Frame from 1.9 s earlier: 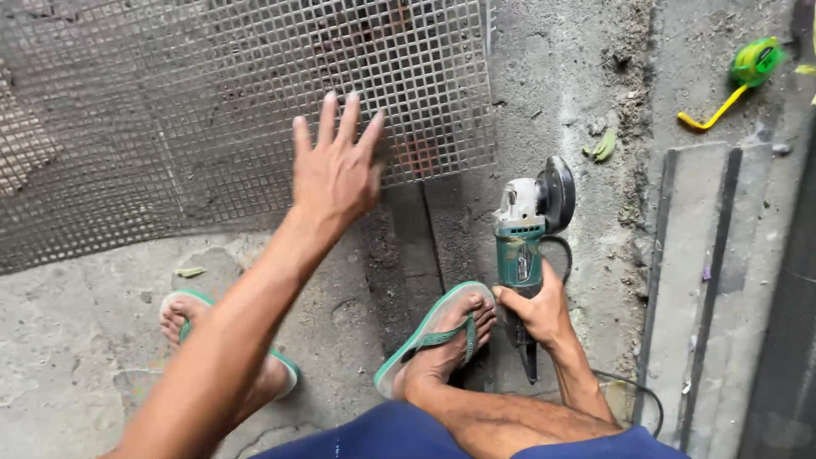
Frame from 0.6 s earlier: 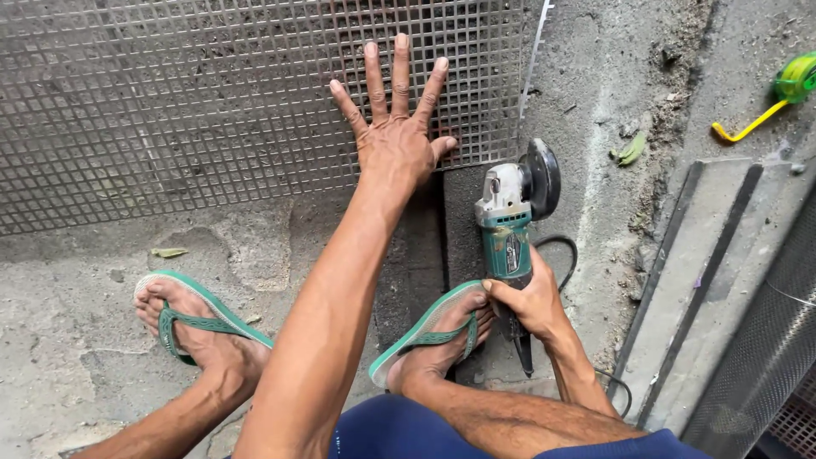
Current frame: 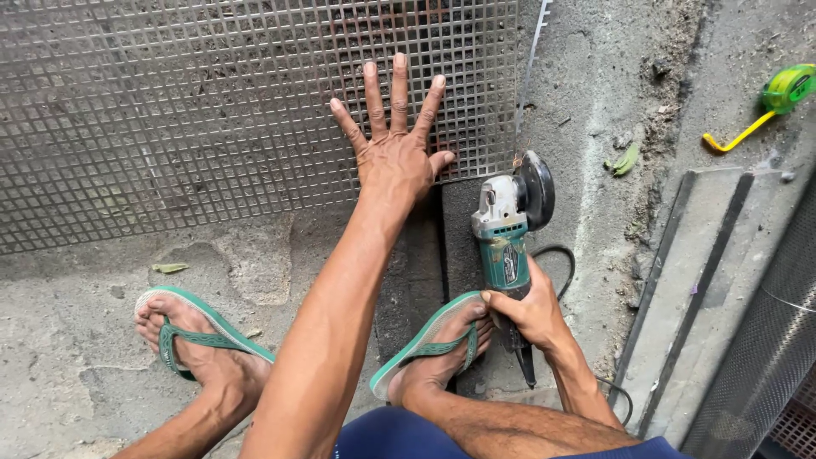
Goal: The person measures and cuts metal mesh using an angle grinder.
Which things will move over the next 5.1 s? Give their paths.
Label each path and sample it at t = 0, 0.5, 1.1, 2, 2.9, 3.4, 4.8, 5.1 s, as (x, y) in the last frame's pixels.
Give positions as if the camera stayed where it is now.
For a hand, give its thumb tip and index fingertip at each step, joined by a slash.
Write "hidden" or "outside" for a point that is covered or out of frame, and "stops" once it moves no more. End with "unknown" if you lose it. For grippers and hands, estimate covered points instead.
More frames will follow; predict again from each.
teal angle grinder: (505, 250) (506, 249) (505, 254) (510, 239) (503, 230) (505, 262) (618, 268) (609, 268)
perforated metal mesh sheet: (223, 112) (223, 110) (214, 112) (196, 120) (215, 93) (214, 106) (187, 113) (187, 113)
left hand: (457, 153)/(437, 76) (459, 153)/(440, 76) (462, 157)/(443, 79) (456, 155)/(430, 79) (446, 158)/(436, 84) (445, 160)/(437, 86) (559, 336)/(538, 343) (552, 348)/(521, 340)
right hand: (489, 298)/(497, 264) (490, 298)/(499, 266) (491, 304)/(497, 277) (499, 292)/(504, 268) (485, 278)/(499, 262) (484, 306)/(499, 289) (580, 285)/(598, 288) (579, 291)/(596, 290)

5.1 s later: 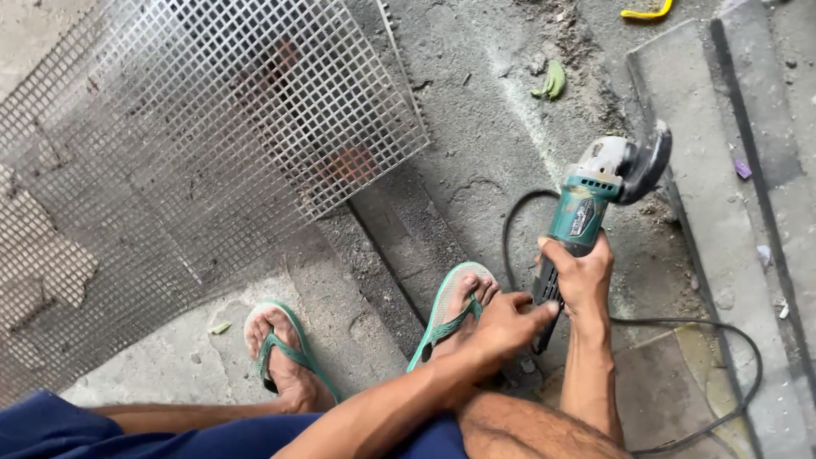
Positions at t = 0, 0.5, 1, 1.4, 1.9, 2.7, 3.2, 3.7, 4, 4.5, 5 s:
teal angle grinder: (581, 210) (344, 270) (229, 266) (163, 242) outside outside outside outside outside (638, 372) (641, 349)
perforated metal mesh sheet: (153, 185) (134, 187) (151, 176) (148, 169) (152, 160) (148, 143) (128, 172) stops
left hand: (547, 306)/(528, 306) (363, 146)/(327, 94) (375, 145)/(318, 92) (375, 148)/(316, 92) (378, 147)/(317, 87) (383, 149)/(326, 91) (483, 272)/(478, 266) (541, 346)/(540, 345) (534, 348)/(537, 347) (516, 346)/(520, 343) (524, 344)/(521, 335)
right hand: (533, 240)/(559, 235) (459, 271)/(468, 248) (443, 267)/(451, 236) (428, 269)/(440, 243) (430, 267)/(439, 236) (455, 280)/(467, 250) (524, 275)/(544, 269) (558, 291)/(573, 275) (557, 295)/(574, 282) (546, 292)/(559, 286) (546, 285)/(562, 278)

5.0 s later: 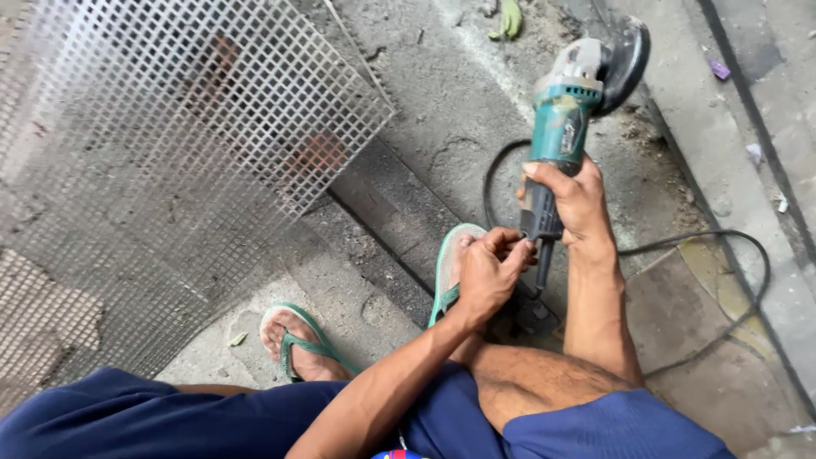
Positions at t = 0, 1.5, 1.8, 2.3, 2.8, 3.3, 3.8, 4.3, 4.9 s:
teal angle grinder: (561, 125) (728, 97) (735, 101) (753, 111) stops
thin metal mesh strip: (349, 36) (349, 36) (349, 36) (349, 36) (349, 36) (305, 4) outside outside outside
left hand: (527, 246)/(523, 240) (343, 241)/(326, 210) (356, 254)/(338, 213) (359, 262)/(337, 210) (351, 277)/(335, 215) (361, 278)/(342, 212) (362, 272)/(348, 210) (369, 272)/(358, 206) (376, 275)/(365, 211)
right hand: (519, 168)/(538, 159) (712, 127)/(716, 144) (722, 142)/(710, 160) (669, 175)/(722, 171) (373, 128)/(393, 113) (381, 105)/(390, 104) (441, 20)/(445, 16) (420, 23)/(422, 10) outside

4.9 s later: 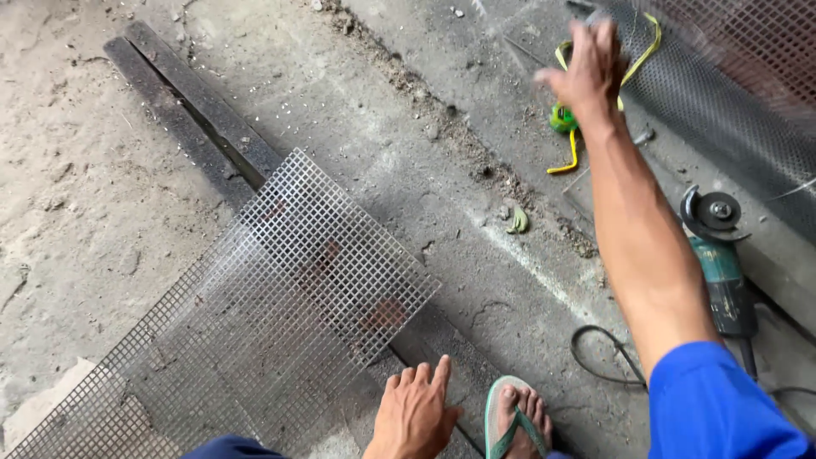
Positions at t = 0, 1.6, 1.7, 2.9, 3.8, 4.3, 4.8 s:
perforated metal mesh sheet: (229, 351) (229, 351) (229, 351) (249, 378) (263, 323) (282, 259) (302, 231)
left hand: (458, 410)/(441, 357) outside outside outside (42, 353)/(19, 342) (345, 370)/(293, 334) (310, 361)/(304, 333)
right hand: (531, 73)/(559, 37) (417, 260)/(413, 269) (415, 277)/(410, 286) (447, 288)/(453, 295) unknown

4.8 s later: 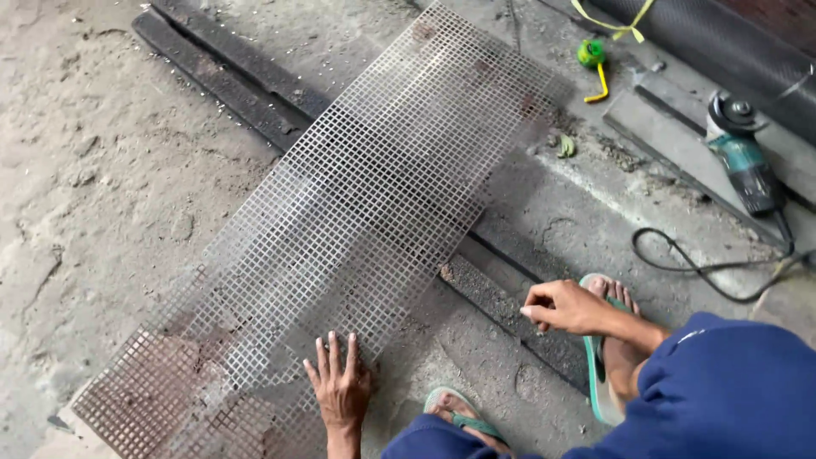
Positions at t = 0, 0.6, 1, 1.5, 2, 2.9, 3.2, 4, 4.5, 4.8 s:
perforated metal mesh sheet: (334, 242) (400, 225) (400, 225) (400, 225) (400, 225) (408, 264) (421, 246) (411, 297) stops
green tape measure: (590, 54) (590, 54) (590, 54) (590, 54) (590, 54) (590, 54) (590, 54) (564, 121) (530, 211) (513, 318)
thin metal mesh strip: (514, 23) (512, 57) (512, 69) (511, 81) hidden hidden hidden hidden hidden hidden
left hand: (360, 368)/(352, 335) (365, 385)/(341, 349) unknown
right hand: (527, 313)/(529, 317) (520, 226)/(523, 227) (542, 85)/(545, 91) (512, 89)/(513, 87) (567, 81)/(570, 87) (502, 254)/(505, 257) (525, 250)/(523, 253) (558, 143)/(575, 118) (528, 305)/(509, 265) (540, 423)/(477, 365)

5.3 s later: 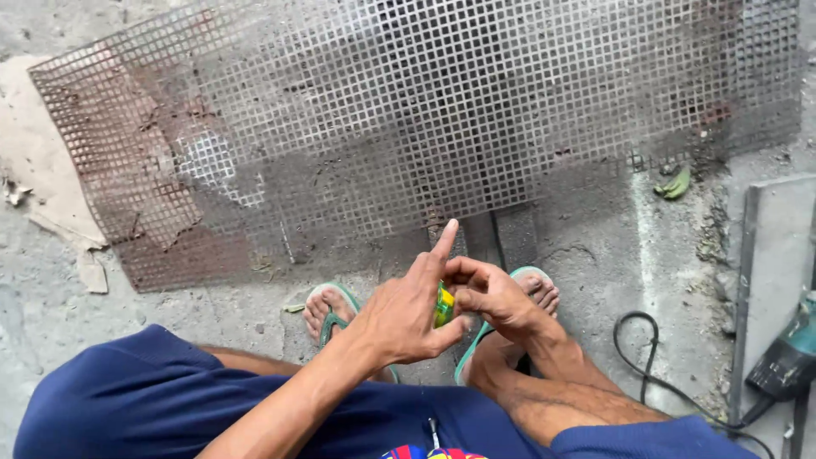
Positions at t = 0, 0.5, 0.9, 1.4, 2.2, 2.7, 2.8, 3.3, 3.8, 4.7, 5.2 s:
perforated metal mesh sheet: (402, 121) (402, 121) (402, 121) (402, 121) (402, 121) (402, 121) (402, 121) (402, 121) (402, 121) (474, 82) (461, 95)
green tape measure: (441, 306) (452, 290) (409, 260) (397, 239) (321, 68) outside outside outside outside outside outside
left hand: (459, 324)/(448, 224) (434, 302)/(431, 272) (404, 258)/(396, 259) (406, 231)/(400, 234) (336, 68)/(334, 66) outside outside outside outside outside outside
right hand: (450, 299)/(439, 280) (595, 223)/(590, 219) outside (495, 263)/(500, 253) (511, 247)/(515, 241) (520, 243)/(524, 236) (525, 242)/(529, 234) (539, 233)/(549, 222) (549, 232)/(557, 224) (663, 174)/(659, 178) (653, 175)/(647, 176)

